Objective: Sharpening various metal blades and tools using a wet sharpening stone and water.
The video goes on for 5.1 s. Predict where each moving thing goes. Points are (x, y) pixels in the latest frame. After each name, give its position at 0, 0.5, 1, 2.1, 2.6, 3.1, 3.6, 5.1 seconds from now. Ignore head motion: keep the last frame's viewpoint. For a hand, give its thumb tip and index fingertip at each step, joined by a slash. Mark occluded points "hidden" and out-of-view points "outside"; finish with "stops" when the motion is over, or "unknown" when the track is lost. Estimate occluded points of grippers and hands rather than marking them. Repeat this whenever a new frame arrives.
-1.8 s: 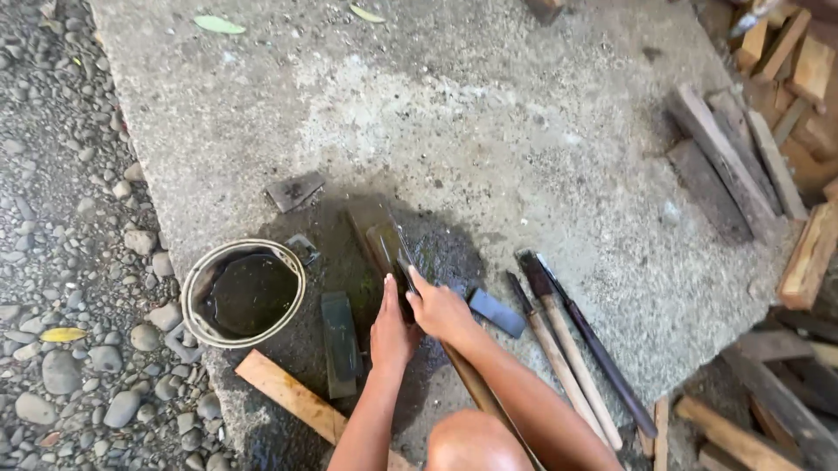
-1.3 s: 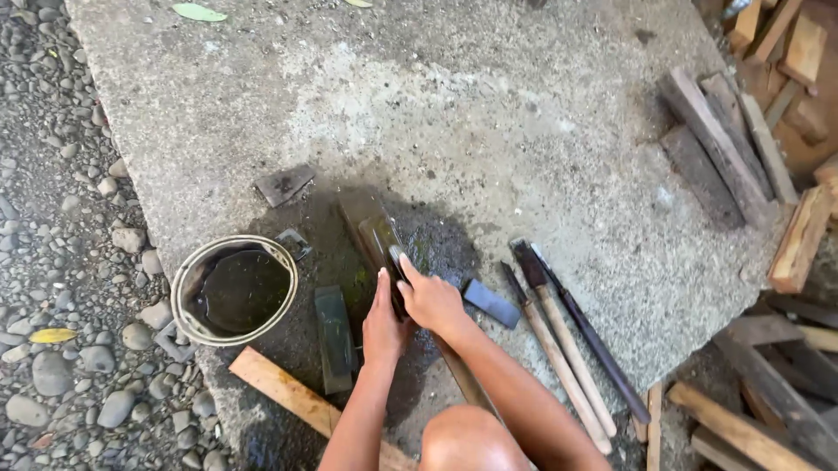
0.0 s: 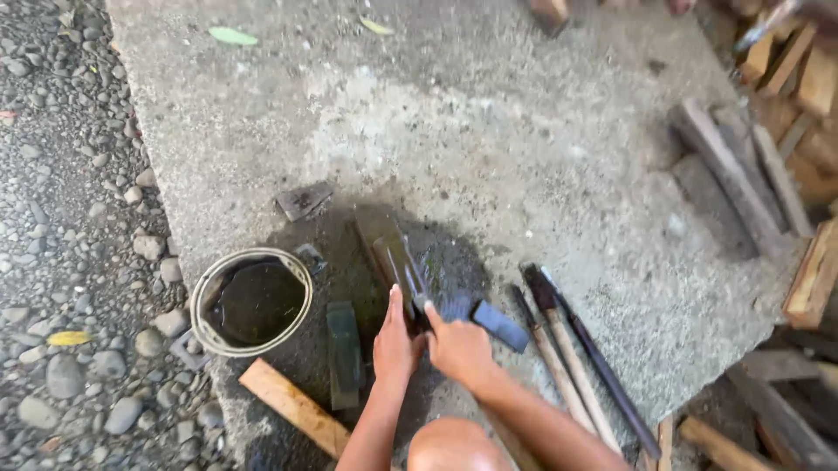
long wooden-handled gouge with dark blade: (484, 403) (476, 379) (470, 364) (477, 366) (485, 362) (474, 366) stops
left hand: (423, 339)/(392, 286) (423, 328)/(390, 285) (430, 337)/(392, 285) (460, 321)/(464, 308) (429, 294)/(411, 260) (430, 333)/(397, 283) stops
right hand: (428, 337)/(429, 303) (420, 310)/(420, 278) (414, 292)/(415, 269) (486, 323)/(461, 309) (458, 305)/(459, 279) (414, 289)/(417, 261) (416, 299)/(417, 275) (415, 296)/(417, 272)

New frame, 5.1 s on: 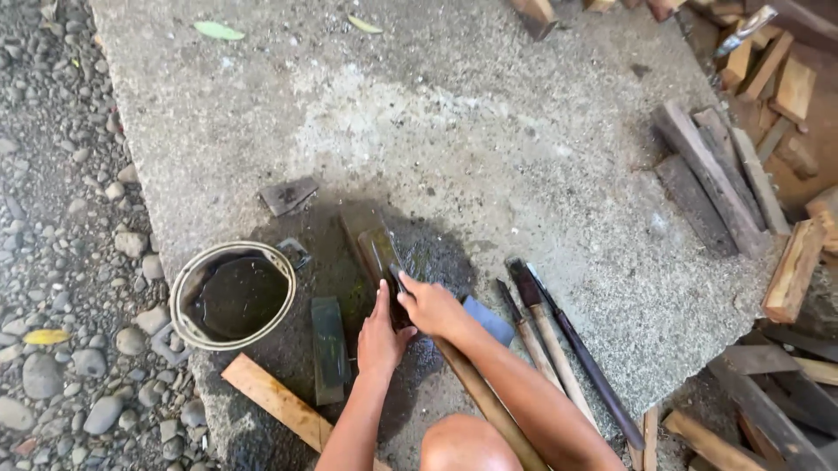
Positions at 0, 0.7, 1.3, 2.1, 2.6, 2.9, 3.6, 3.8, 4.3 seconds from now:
long wooden-handled gouge with dark blade: (461, 366) (472, 388) (466, 345) (477, 352) (479, 350) (480, 351) (484, 336) (482, 336) (479, 329)
left hand: (411, 333)/(378, 281) (409, 331)/(380, 279) (404, 286)/(401, 275) (458, 303)/(459, 289) (472, 307)/(471, 292) (464, 304)/(465, 287) (454, 308)/(451, 290) (452, 308)/(447, 292) (438, 306)/(443, 274)
right hand: (402, 296)/(403, 272) (413, 326)/(411, 293) (439, 293)/(428, 279) (483, 305)/(457, 311) (493, 302)/(457, 309) (493, 304)/(464, 307) (486, 308)/(464, 313) (482, 309)/(462, 316) (467, 317)/(451, 315)

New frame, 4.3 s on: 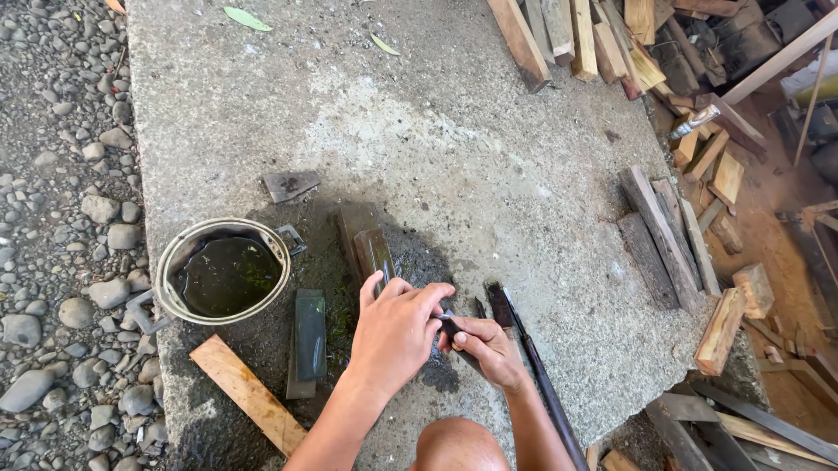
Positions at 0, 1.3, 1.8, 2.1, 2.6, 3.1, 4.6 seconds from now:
long wooden-handled gouge with dark blade: (466, 351) (484, 344) (474, 335) (461, 325) (434, 376) (439, 367) (435, 383)
left hand: (439, 320)/(449, 290) (478, 334)/(487, 325) (460, 322)/(478, 314) (440, 305)/(464, 291) (405, 283)/(425, 290) (396, 294)/(399, 276) (396, 335)/(360, 284)
right hand: (456, 338)/(439, 335) (473, 348)/(479, 321) (459, 349)/(464, 314) (448, 338)/(460, 303) (411, 341)/(426, 307) (442, 317)/(427, 303) (397, 323)/(395, 301)

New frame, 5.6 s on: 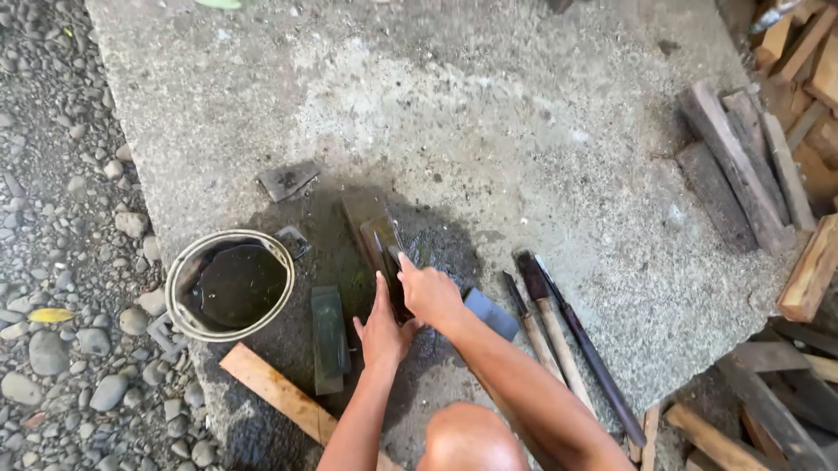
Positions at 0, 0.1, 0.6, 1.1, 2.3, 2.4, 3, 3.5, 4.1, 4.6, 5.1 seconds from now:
long wooden-handled gouge with dark blade: (461, 364) (469, 385) (459, 366) (469, 357) (462, 358) (469, 377) (470, 369) (470, 389) (471, 385) (466, 352) (481, 351)
left hand: (417, 326)/(373, 274) (410, 321)/(371, 271) (416, 317)/(374, 269) (422, 315)/(376, 267) (419, 323)/(376, 273) (417, 323)/(374, 274) (419, 322)/(377, 271) (414, 321)/(374, 273) (415, 324)/(372, 274) (404, 280)/(416, 282) (479, 309)/(481, 298)
right hand: (402, 275)/(404, 256) (411, 310)/(410, 282) (403, 285)/(404, 259) (403, 273)/(407, 254) (409, 286)/(406, 267) (414, 305)/(411, 284) (418, 299)/(413, 274) (413, 318)/(415, 292) (411, 313)/(413, 292) (462, 299)/(439, 297) (502, 303)/(469, 303)

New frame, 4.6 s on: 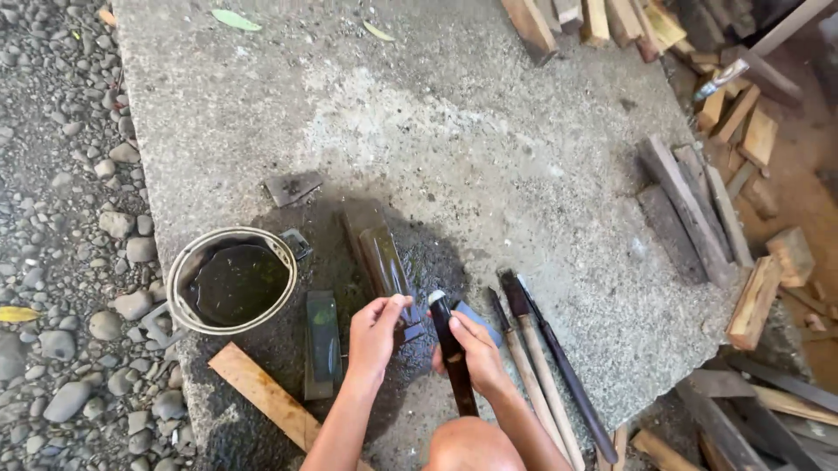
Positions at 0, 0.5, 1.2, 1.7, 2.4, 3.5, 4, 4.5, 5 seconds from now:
long wooden-handled gouge with dark blade: (457, 370) (474, 367) (476, 373) (448, 378) (460, 379) (467, 381) (459, 366) (466, 382) (486, 357)
left hand: (399, 299)/(410, 301) (474, 325)/(475, 315) (411, 314)/(380, 270) (399, 311)/(376, 281) (408, 326)/(379, 281) (409, 325)/(380, 280) (415, 325)/(383, 281) (411, 322)/(381, 277) (443, 281)/(455, 280)
right hand: (454, 318)/(431, 316) (494, 320)/(462, 321) (434, 304)/(434, 278) (401, 301)/(401, 278) (409, 303)/(408, 284) (410, 305)/(410, 287) (407, 285)/(410, 270) (415, 307)/(414, 287) (488, 305)/(458, 296)

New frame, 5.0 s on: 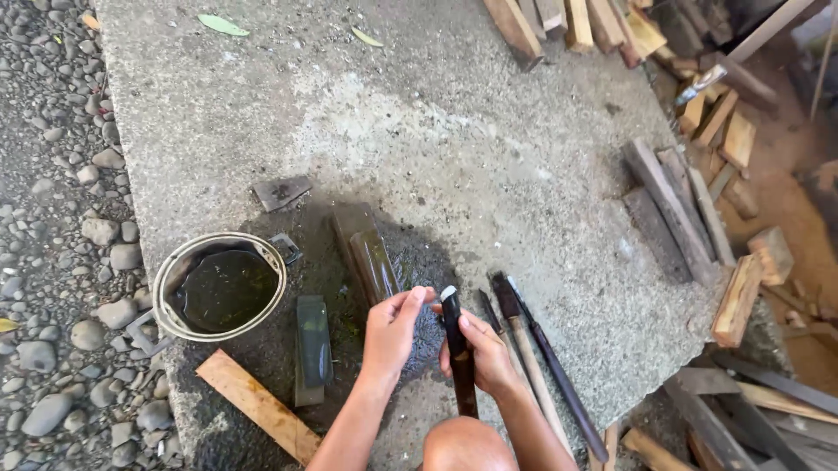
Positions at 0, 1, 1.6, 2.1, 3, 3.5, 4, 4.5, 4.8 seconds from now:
long wooden-handled gouge with dark blade: (462, 369) (476, 371) (485, 361) (494, 343) (442, 359) (344, 355) (338, 385) (349, 368) (350, 359)
small blue-grey sharpening stone: (461, 331) (461, 331) (461, 331) (461, 331) (458, 329) (456, 328) (399, 319) (404, 317) (409, 300)
left hand: (419, 293)/(432, 292) (476, 333)/(478, 319) (475, 334)/(475, 317) (484, 349)/(498, 323) (410, 306)/(425, 291) (361, 337)/(348, 357) (375, 347)/(357, 359) stops
right hand: (464, 317)/(435, 308) (499, 329)/(469, 330) (493, 333)/(467, 317) (490, 360)/(498, 324) (420, 303)/(442, 274) (457, 347)/(463, 309) (403, 339)/(400, 306) (409, 327)/(412, 292) (406, 328)/(411, 295)

